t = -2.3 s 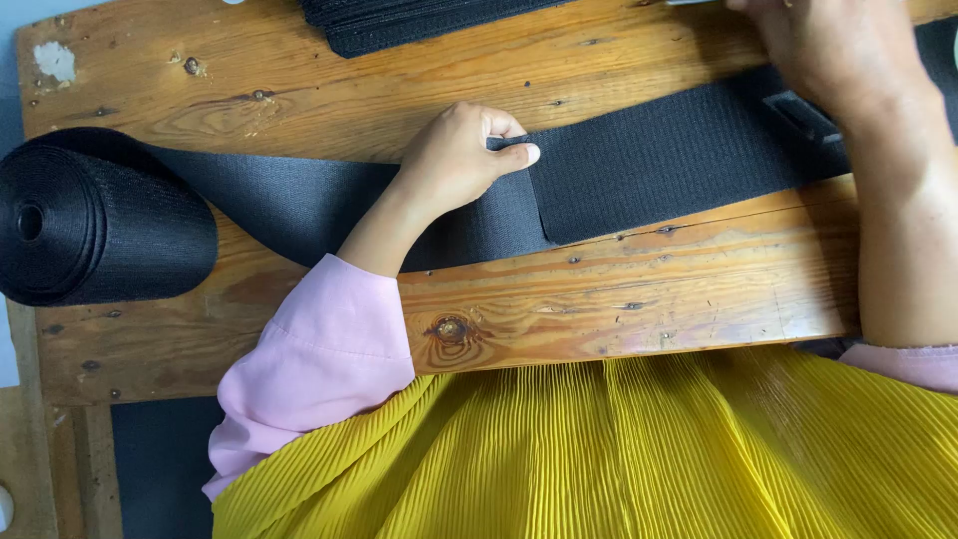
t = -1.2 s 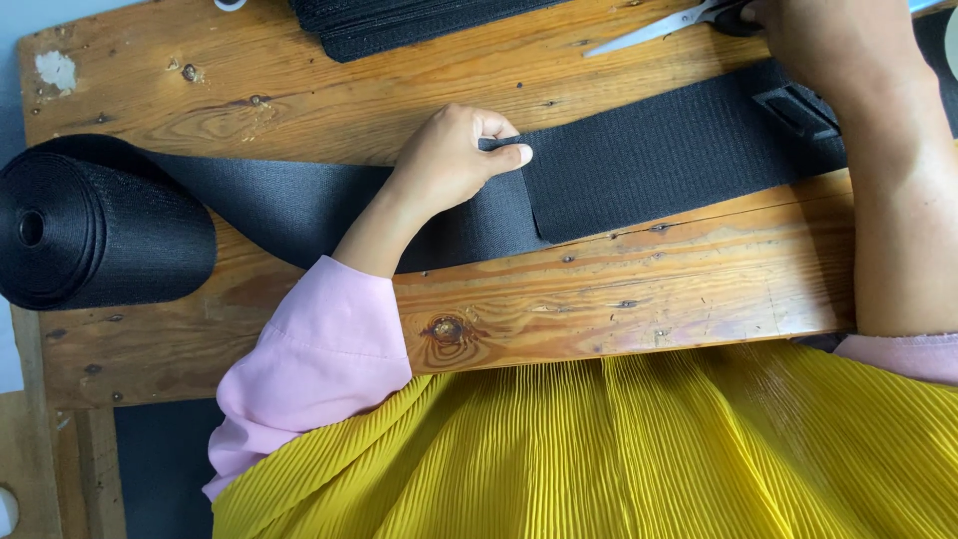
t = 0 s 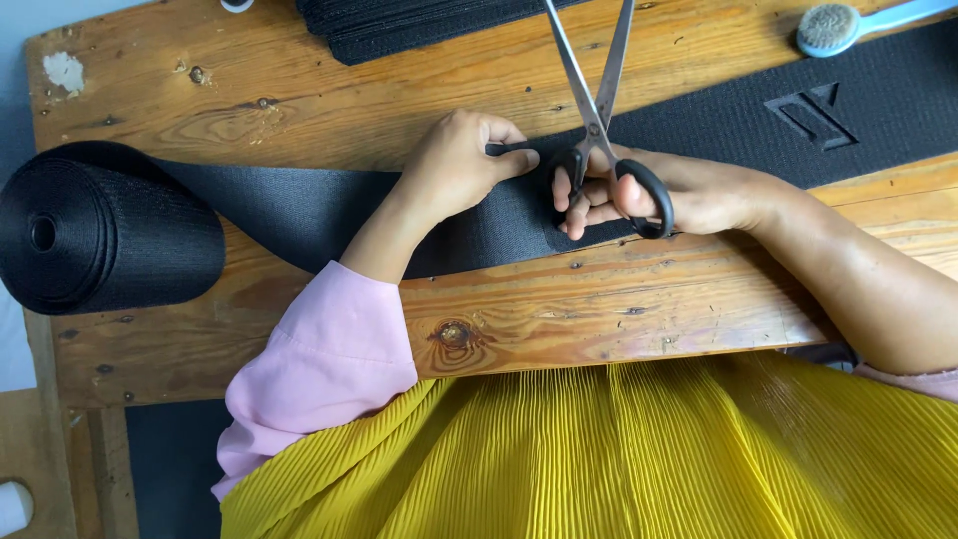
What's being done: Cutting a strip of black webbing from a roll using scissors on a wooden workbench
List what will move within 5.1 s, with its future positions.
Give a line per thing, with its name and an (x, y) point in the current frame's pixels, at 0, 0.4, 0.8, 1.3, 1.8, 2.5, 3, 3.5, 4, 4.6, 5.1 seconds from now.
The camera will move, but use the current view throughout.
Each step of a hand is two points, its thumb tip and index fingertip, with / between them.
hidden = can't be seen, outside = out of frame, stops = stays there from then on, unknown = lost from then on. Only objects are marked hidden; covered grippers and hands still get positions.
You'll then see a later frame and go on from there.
black-handled scissors: (596, 135) (594, 139) (607, 116) (611, 112) (610, 113) (610, 115) (617, 114) (621, 86) (627, 80) (651, 78) (697, 82)
black webbing strip: (513, 213) (517, 212) (517, 213) (520, 211) (521, 212) (520, 213) (522, 212) (517, 209) (522, 194) (536, 194) (565, 202)
left hand: (533, 157)/(531, 160) (530, 156)/(530, 159) (532, 154)/(532, 155) (536, 154)/(536, 157) (535, 153)/(535, 155) (535, 153)/(535, 155) (536, 154)/(535, 153) (531, 153)/(530, 151) (543, 138)/(529, 138) (559, 138)/(548, 139) (587, 145)/(573, 149)
right hand: (620, 179)/(551, 201) (615, 184)/(555, 209) (626, 142)/(565, 187) (629, 133)/(566, 185) (628, 135)/(563, 189) (630, 142)/(562, 191) (638, 151)/(560, 180) (627, 128)/(563, 153) (632, 144)/(578, 151) (654, 144)/(595, 151) (703, 147)/(629, 151)

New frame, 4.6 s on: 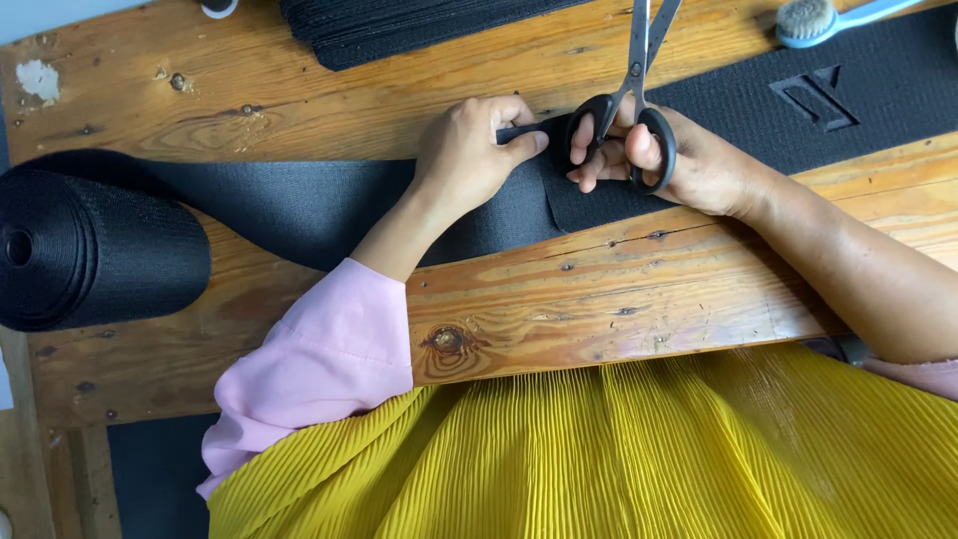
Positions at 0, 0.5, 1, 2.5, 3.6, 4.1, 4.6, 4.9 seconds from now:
black-handled scissors: (635, 78) (680, 81) (643, 88) (621, 137) (648, 85) (607, 52) (602, 119) (594, 212)
black webbing strip: (524, 195) (553, 202) (535, 201) (518, 196) (506, 186) (487, 165) stops
left hand: (546, 139)/(534, 140) (574, 146)/(560, 149) (552, 146)/(541, 146) (538, 139)/(519, 150) (526, 128)/(510, 138) (501, 107)/(486, 117) stops
right hand: (640, 142)/(581, 150) (688, 144)/(615, 151) (642, 157)/(590, 156) (618, 210)/(567, 201) (635, 159)/(589, 145) (600, 122)/(565, 115) (596, 194)/(570, 194) (615, 250)/(584, 287)

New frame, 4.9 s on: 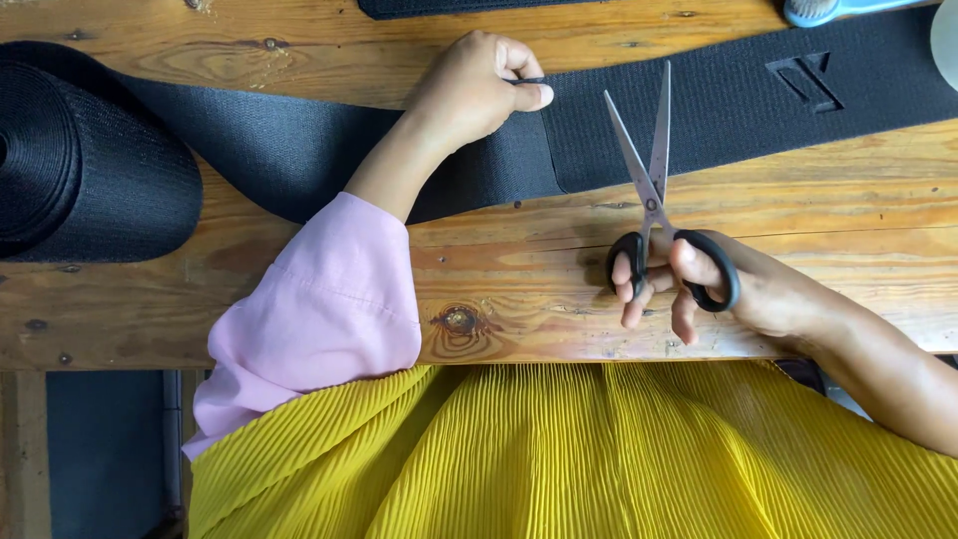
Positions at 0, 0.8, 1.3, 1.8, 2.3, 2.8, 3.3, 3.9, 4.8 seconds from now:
black-handled scissors: (653, 210) (634, 60) (631, 66) (630, 70) (643, 67) (631, 88) (630, 93) (632, 94) (632, 276)
right hand: (681, 249)/(620, 285) (640, 99)/(575, 120) (634, 123)/(573, 127) (631, 141)/(574, 143) (646, 136)/(585, 138) (651, 122)/(583, 165) (644, 132)/(580, 168) (650, 136)/(579, 168) (670, 304)/(625, 357)

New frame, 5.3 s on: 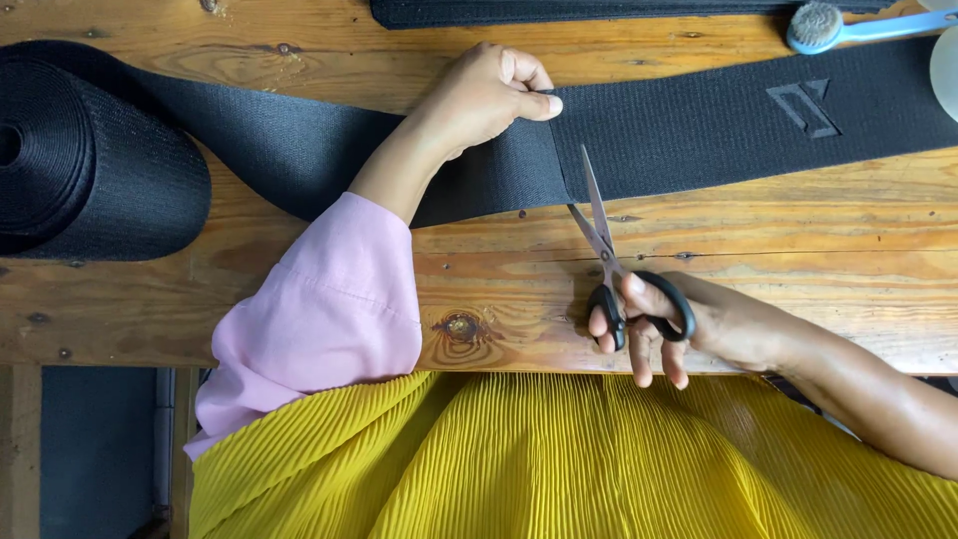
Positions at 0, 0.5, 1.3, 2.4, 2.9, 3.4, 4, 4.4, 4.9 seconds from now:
black-handled scissors: (608, 259) (586, 233) (581, 227) stops
right hand: (625, 280)/(594, 334) (600, 250)/(570, 305) (595, 241)/(568, 300) (598, 245)/(574, 306) (596, 251)/(574, 306) (595, 252)/(573, 309) (599, 240)/(568, 302) (600, 242)/(569, 302) (596, 248)/(568, 304)

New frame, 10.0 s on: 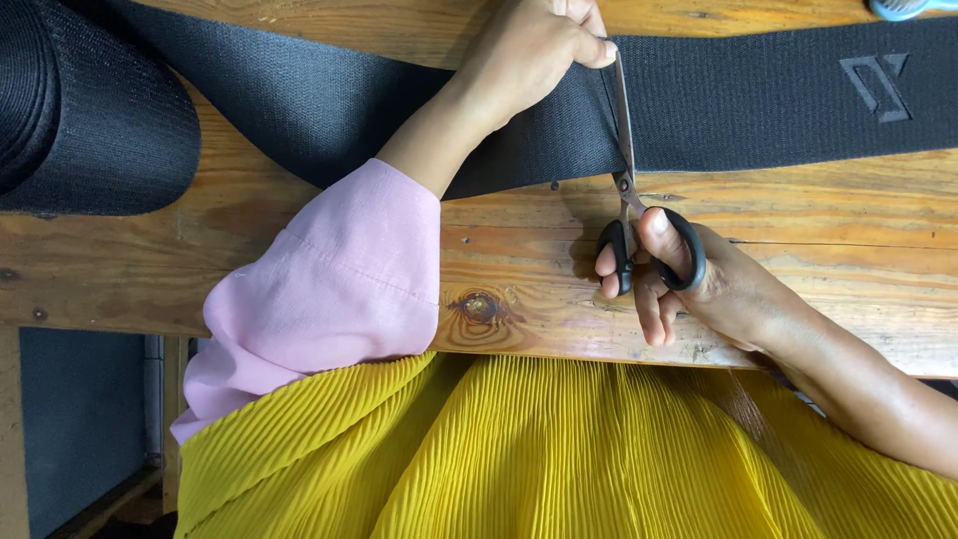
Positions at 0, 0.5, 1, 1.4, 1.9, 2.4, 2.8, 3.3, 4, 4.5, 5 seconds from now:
right hand: (650, 214)/(600, 277) (648, 216)/(601, 278) (642, 221)/(605, 283) (643, 223)/(606, 280) (637, 225)/(606, 280) (639, 221)/(606, 282) (642, 205)/(596, 269) (644, 190)/(590, 255) (641, 199)/(595, 262) stops

